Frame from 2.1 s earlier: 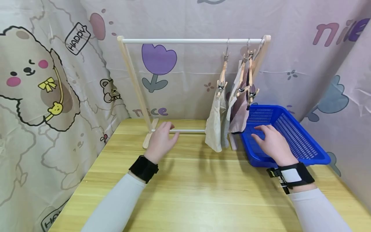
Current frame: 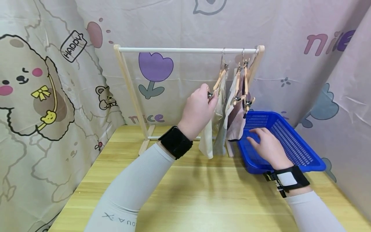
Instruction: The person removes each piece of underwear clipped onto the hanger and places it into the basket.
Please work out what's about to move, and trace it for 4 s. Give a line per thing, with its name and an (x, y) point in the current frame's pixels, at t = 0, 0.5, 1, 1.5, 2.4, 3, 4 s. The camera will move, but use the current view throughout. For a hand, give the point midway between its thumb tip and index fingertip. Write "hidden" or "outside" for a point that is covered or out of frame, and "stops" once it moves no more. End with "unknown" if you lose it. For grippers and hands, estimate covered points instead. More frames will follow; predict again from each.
wooden clip hanger: (220, 79) (213, 77) (207, 74) (201, 79) (188, 104) (180, 116) (161, 112)
cream underwear: (211, 128) (209, 115) (206, 111) (200, 114) (187, 134) (183, 141) (166, 142)
left hand: (215, 95) (208, 92) (202, 93) (194, 102) (173, 135) (164, 143) (132, 137)
right hand: (254, 136) (253, 135) (251, 135) (250, 135) (249, 140) (247, 144) (249, 144)

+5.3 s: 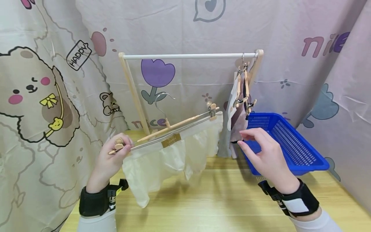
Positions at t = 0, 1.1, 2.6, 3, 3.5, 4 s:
wooden clip hanger: (169, 129) (186, 141) (194, 142) (194, 143) (194, 142) (196, 141)
cream underwear: (173, 159) (186, 171) (193, 171) (195, 171) (200, 169) (201, 169)
left hand: (131, 147) (148, 152) (157, 149) (156, 139) (191, 143) (202, 141)
right hand: (244, 139) (231, 128) (239, 139) (240, 140) stops

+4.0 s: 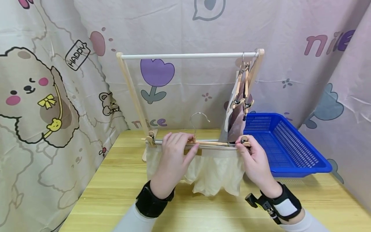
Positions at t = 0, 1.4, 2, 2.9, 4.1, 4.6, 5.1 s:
wooden clip hanger: (195, 142) (192, 147) (189, 149) (190, 151) stops
cream underwear: (200, 171) (204, 172) (206, 171) (208, 172) (208, 171) (208, 171) (209, 180)
left hand: (201, 143) (198, 148) (196, 150) (198, 152) stops
right hand: (241, 144) (238, 143) (234, 140) (233, 139) (234, 135) (236, 136) (238, 137)

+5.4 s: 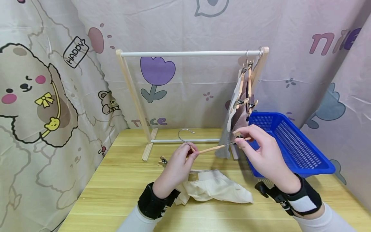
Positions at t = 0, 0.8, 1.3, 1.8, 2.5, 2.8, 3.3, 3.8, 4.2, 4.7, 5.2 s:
wooden clip hanger: (191, 154) (193, 154) (197, 157) (201, 161) (207, 160) (211, 160) (215, 161) (217, 162) stops
cream underwear: (209, 188) (209, 188) (209, 188) (209, 188) (209, 188) (205, 186) (199, 183) stops
left hand: (201, 154) (202, 155) (205, 156) (208, 157) (213, 162) (199, 155) (180, 141) (184, 144) (186, 144) (190, 144) (191, 145)
right hand: (240, 138) (227, 145) (206, 158) (207, 163) (212, 162) (214, 162) (218, 164) (221, 167) stops

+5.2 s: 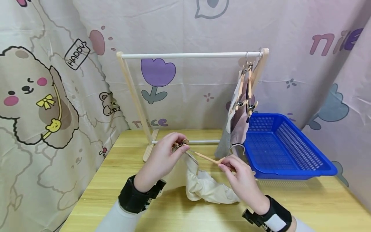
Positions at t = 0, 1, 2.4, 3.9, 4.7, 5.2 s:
wooden clip hanger: (219, 163) (219, 163) (222, 161) (217, 159) (203, 147) (190, 137)
cream underwear: (198, 184) (200, 184) (198, 193) stops
left hand: (191, 146) (194, 146) (198, 147) (181, 147) (161, 137) (148, 132)
right hand: (224, 168) (224, 168) (227, 167) (228, 171) (197, 188) (190, 188)

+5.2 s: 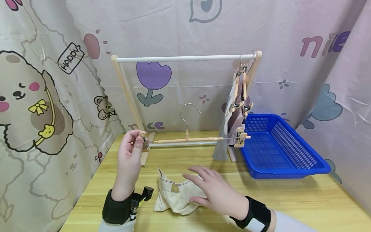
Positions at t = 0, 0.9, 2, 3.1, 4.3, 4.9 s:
wooden clip hanger: (187, 139) (165, 124) (160, 120) stops
cream underwear: (184, 195) (184, 195) (183, 195) (189, 193) (221, 165) (241, 162)
left hand: (144, 135) (119, 132) (115, 132) (117, 131) stops
right hand: (188, 191) (180, 198) (189, 195) (196, 187) (230, 161) (251, 157)

